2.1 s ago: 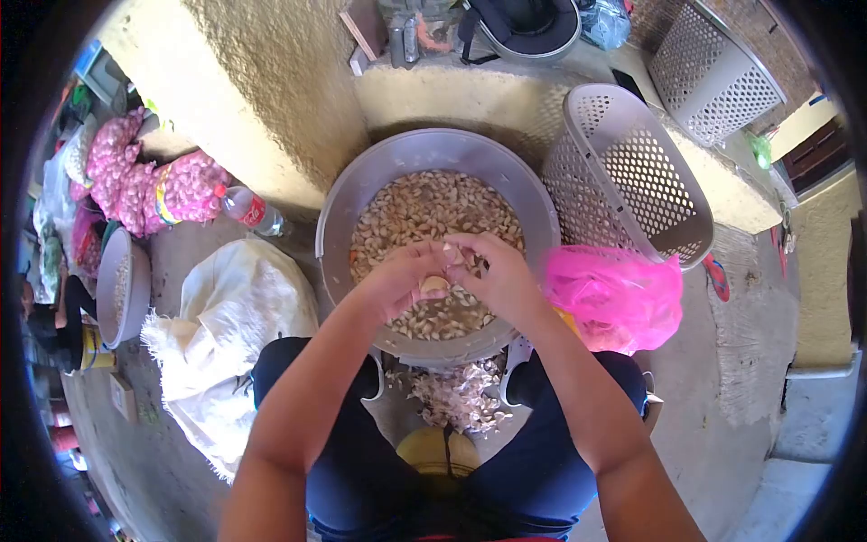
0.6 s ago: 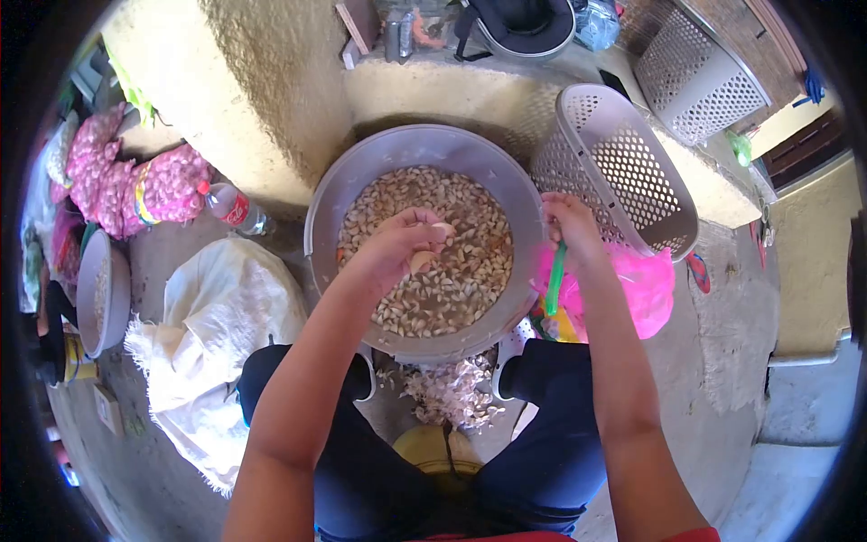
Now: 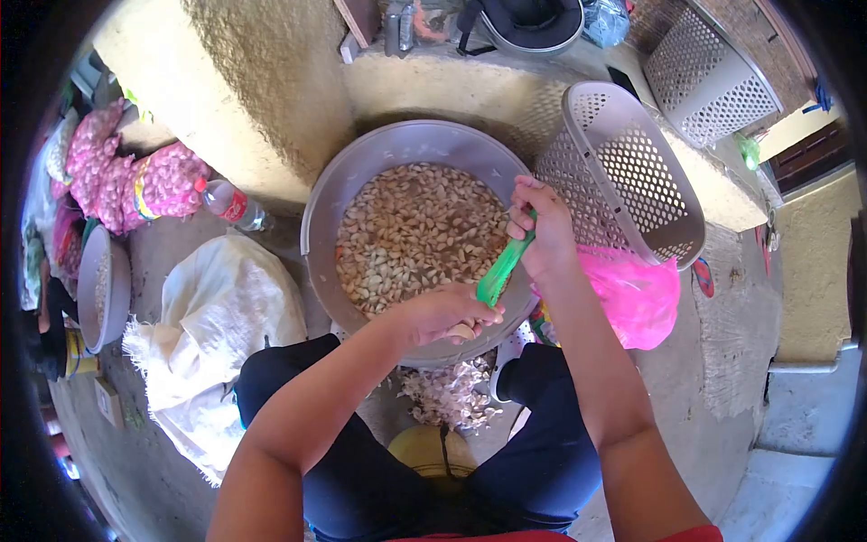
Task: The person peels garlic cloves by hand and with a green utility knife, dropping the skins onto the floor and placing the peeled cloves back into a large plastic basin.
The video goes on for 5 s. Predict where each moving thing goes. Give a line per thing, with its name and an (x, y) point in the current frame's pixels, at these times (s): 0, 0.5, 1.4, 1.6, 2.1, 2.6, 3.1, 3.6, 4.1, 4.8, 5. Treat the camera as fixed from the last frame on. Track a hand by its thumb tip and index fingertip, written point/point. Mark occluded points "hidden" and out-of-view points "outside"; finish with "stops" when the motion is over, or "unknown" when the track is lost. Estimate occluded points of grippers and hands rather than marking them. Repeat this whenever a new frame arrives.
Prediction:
green utility knife: (505, 263) (528, 214) (487, 229) (488, 230) (486, 224) (478, 232) (474, 245) (498, 240) (491, 235) stops
garlic clove: hidden (461, 244) (450, 219) (451, 221) (452, 217) (449, 217) (444, 228) (434, 203) (444, 211) (446, 216) (445, 219)
handful of unpeeled garlic cloves: (461, 331) (427, 280) (424, 266) (423, 266) (428, 264) (419, 263) (413, 265) (407, 251) (417, 255) (420, 262) (419, 262)
left hand: (499, 315)/(501, 313) (459, 249)/(467, 242) (436, 223)/(449, 204) (442, 229)/(451, 209) (443, 224)/(450, 204) (435, 210)/(442, 203) (438, 218)/(451, 214) (422, 202)/(437, 187) (436, 211)/(449, 198) (443, 216)/(451, 207) (445, 220)/(452, 215)
right hand: (520, 188)/(520, 180) (530, 179)/(509, 190) (456, 225)/(467, 229) (459, 229)/(465, 234) (459, 227)/(463, 233) (450, 238)/(468, 237) (446, 256)/(468, 251) (466, 213)/(467, 210) (460, 228)/(466, 226) (464, 221)/(471, 221) (461, 224)/(471, 221)

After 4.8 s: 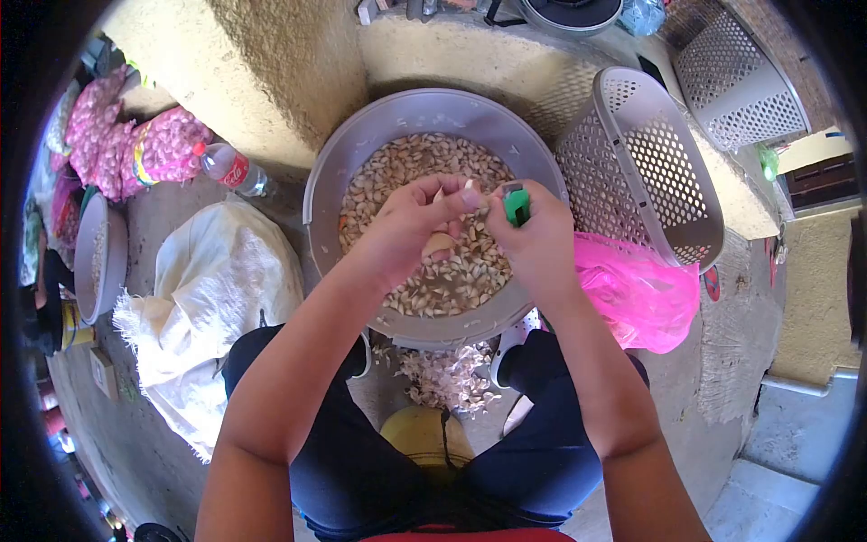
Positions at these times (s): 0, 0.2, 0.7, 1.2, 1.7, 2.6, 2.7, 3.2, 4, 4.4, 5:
green utility knife: (516, 211) (515, 215) (520, 233) (536, 236) (521, 354) (483, 306) (498, 288) (584, 243) (518, 242) (512, 231) (517, 239)
garlic clove: (471, 194) (469, 197) (471, 197) (452, 206) (430, 196) (436, 206) (445, 220) (583, 163) hidden hidden hidden
handful of unpeeled garlic cloves: (438, 244) (437, 245) (437, 243) (417, 241) (399, 232) (401, 239) (402, 239) (409, 240) (419, 241) (419, 240) hidden
left hand: (468, 195)/(477, 185) (471, 199)/(478, 194) (467, 194)/(480, 193) (455, 206)/(464, 187) (432, 197)/(441, 187) (443, 209)/(444, 200) (452, 225)/(451, 211) (448, 218)/(461, 207) (449, 197)/(463, 188) (447, 192)/(454, 188) (460, 206)/(452, 197)
right hand: (491, 201)/(499, 202) (488, 205)/(498, 202) (495, 198)/(491, 209) (514, 195)/(510, 200) (461, 380)/(461, 371) (441, 275)/(427, 260) (477, 236)/(453, 234) (596, 165)/(573, 173) (475, 212)/(478, 199) (471, 221)/(478, 206) (483, 205)/(486, 200)

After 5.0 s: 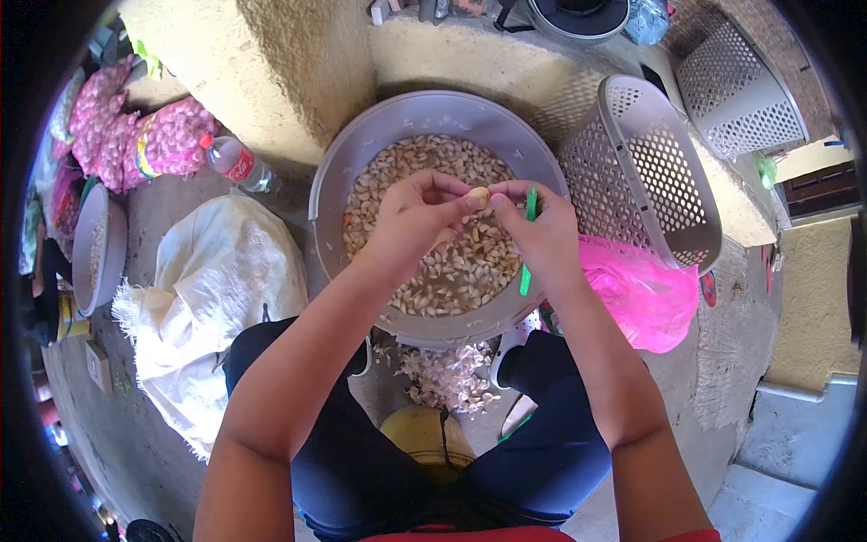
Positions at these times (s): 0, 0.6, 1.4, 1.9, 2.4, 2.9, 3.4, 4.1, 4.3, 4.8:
green utility knife: (528, 236) (524, 217) (546, 232) (534, 223) (536, 239) (534, 237) (532, 241) (517, 243) stops
garlic clove: (478, 198) (485, 206) (488, 194) (494, 207) (498, 212) (467, 175) (489, 223) (489, 241) (485, 239) (482, 232)
handful of unpeeled garlic cloves: hidden hidden hidden hidden hidden (423, 221) (433, 253) stops
left hand: (476, 202)/(467, 194) (476, 220)/(467, 215) (479, 205)/(472, 196) (476, 220)/(474, 213) (486, 225)/(485, 217) (451, 169)/(469, 170) (479, 200)/(491, 212) (489, 215)/(494, 229) (487, 218)/(491, 230) (480, 210)/(487, 226)
right hand: (497, 201)/(499, 198) (498, 212)/(513, 217) (507, 203)/(507, 198) (507, 220)/(517, 213) (509, 206)/(506, 216) (499, 238)/(517, 230) (494, 243)/(504, 232) (470, 271)/(489, 243) (468, 269)/(489, 241) (466, 257)/(496, 239)

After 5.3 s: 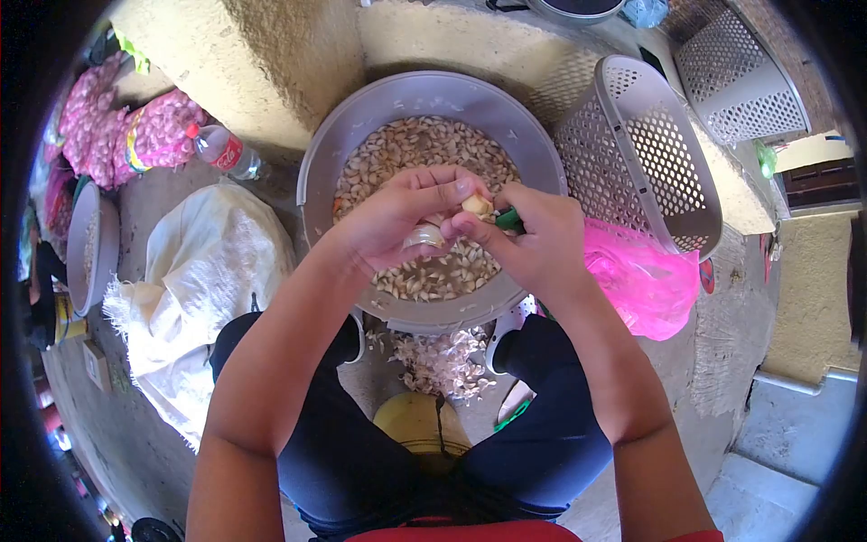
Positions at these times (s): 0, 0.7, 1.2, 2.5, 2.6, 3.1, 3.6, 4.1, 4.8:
green utility knife: (509, 221) (519, 225) (514, 209) (488, 341) (483, 334) (525, 224) (533, 225) (534, 217) (528, 234)
garlic clove: (475, 206) (492, 221) (467, 167) (460, 173) (461, 175) (485, 190) (495, 190) (498, 188) (489, 185)
handful of unpeeled garlic cloves: (424, 236) (424, 256) (432, 222) (423, 213) (426, 212) hidden hidden hidden hidden
left hand: (466, 176)/(481, 195) (485, 210)/(478, 241) (449, 147)/(486, 174) (452, 150)/(475, 158) (456, 155)/(475, 160) (487, 188)/(484, 174) (487, 186)/(488, 171) (484, 190)/(481, 188) (476, 181)/(472, 169)
right hand: (459, 229)/(496, 214) (475, 249)/(514, 229) (464, 221)/(503, 205) (430, 393)/(449, 363) (428, 371)/(440, 341) (484, 207)/(491, 186) (501, 190)/(500, 182) (505, 186)/(510, 173) (507, 186)/(501, 177)

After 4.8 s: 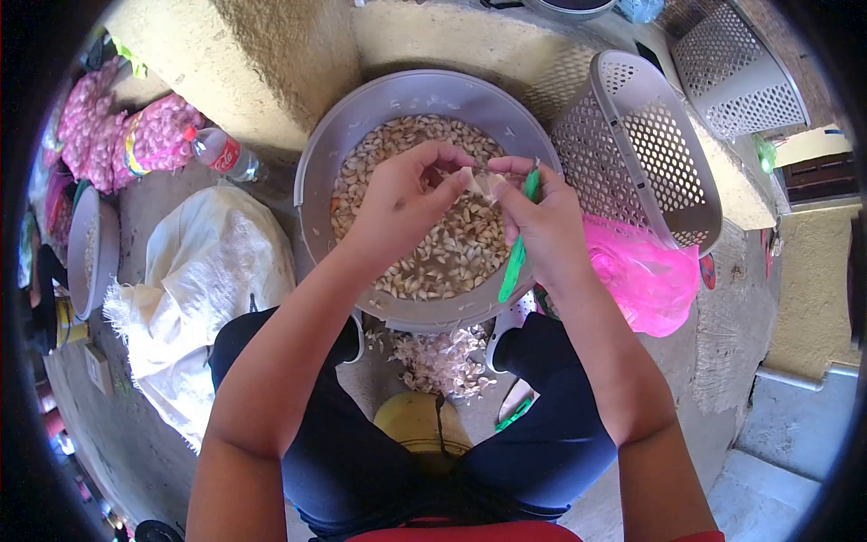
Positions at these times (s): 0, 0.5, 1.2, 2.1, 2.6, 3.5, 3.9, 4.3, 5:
green utility knife: (522, 230) (515, 253) (594, 209) (538, 211) (541, 220) (530, 228) (528, 236) (536, 234) (528, 234)
garlic clove: (481, 182) (482, 199) hidden hidden hidden hidden hidden hidden hidden
left hand: (467, 178)/(464, 165) (475, 194)/(475, 181) (460, 189)/(460, 179) (487, 205)/(495, 168) (484, 214)/(474, 193) (474, 191)/(461, 181) (474, 187)/(460, 178) (467, 190)/(463, 180) (472, 200)/(470, 189)
right hand: (499, 182)/(493, 173) (490, 208)/(478, 200) (611, 154)/(604, 144) (490, 197)/(499, 161) (491, 208)/(497, 182) (483, 190)/(488, 176) (482, 191)/(486, 185) (500, 180)/(500, 174) (490, 188)/(489, 181)

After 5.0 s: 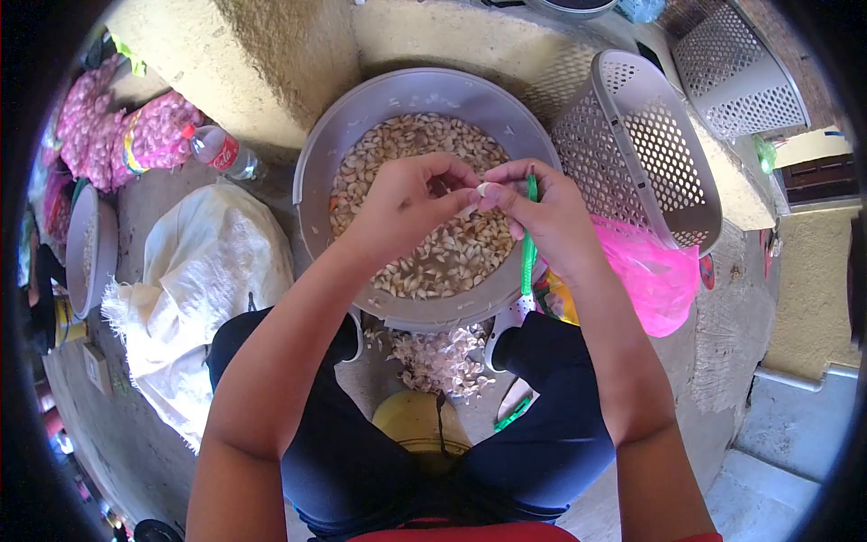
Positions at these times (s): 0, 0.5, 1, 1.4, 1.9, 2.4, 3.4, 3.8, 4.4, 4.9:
green utility knife: (530, 233) (522, 221) (514, 195) (661, 220) (533, 236) (455, 300) (492, 238) (526, 204) (540, 210) (526, 201)
garlic clove: hidden hidden hidden hidden hidden (422, 182) (448, 170) (473, 167) (487, 175) (476, 193)
handful of unpeeled garlic cloves: hidden hidden hidden hidden (433, 231) (407, 180) (433, 187) (442, 207) (457, 216) hidden
left hand: (474, 199)/(471, 188) (469, 190)/(467, 189) (479, 202)/(476, 206) (470, 199)/(466, 199) (465, 186)/(469, 196) (412, 148)/(428, 152) (441, 165)/(457, 143) (457, 159)/(477, 166) (480, 169)/(495, 190) (473, 183)/(481, 205)
right hand: (491, 187)/(490, 180) (482, 193)/(485, 188) (485, 199)/(496, 188) (653, 155)/(671, 142) (484, 208)/(483, 195) (441, 312)/(445, 299) (449, 192)/(460, 168) (481, 175)/(488, 156) (501, 168)/(502, 156) (495, 192)/(501, 180)

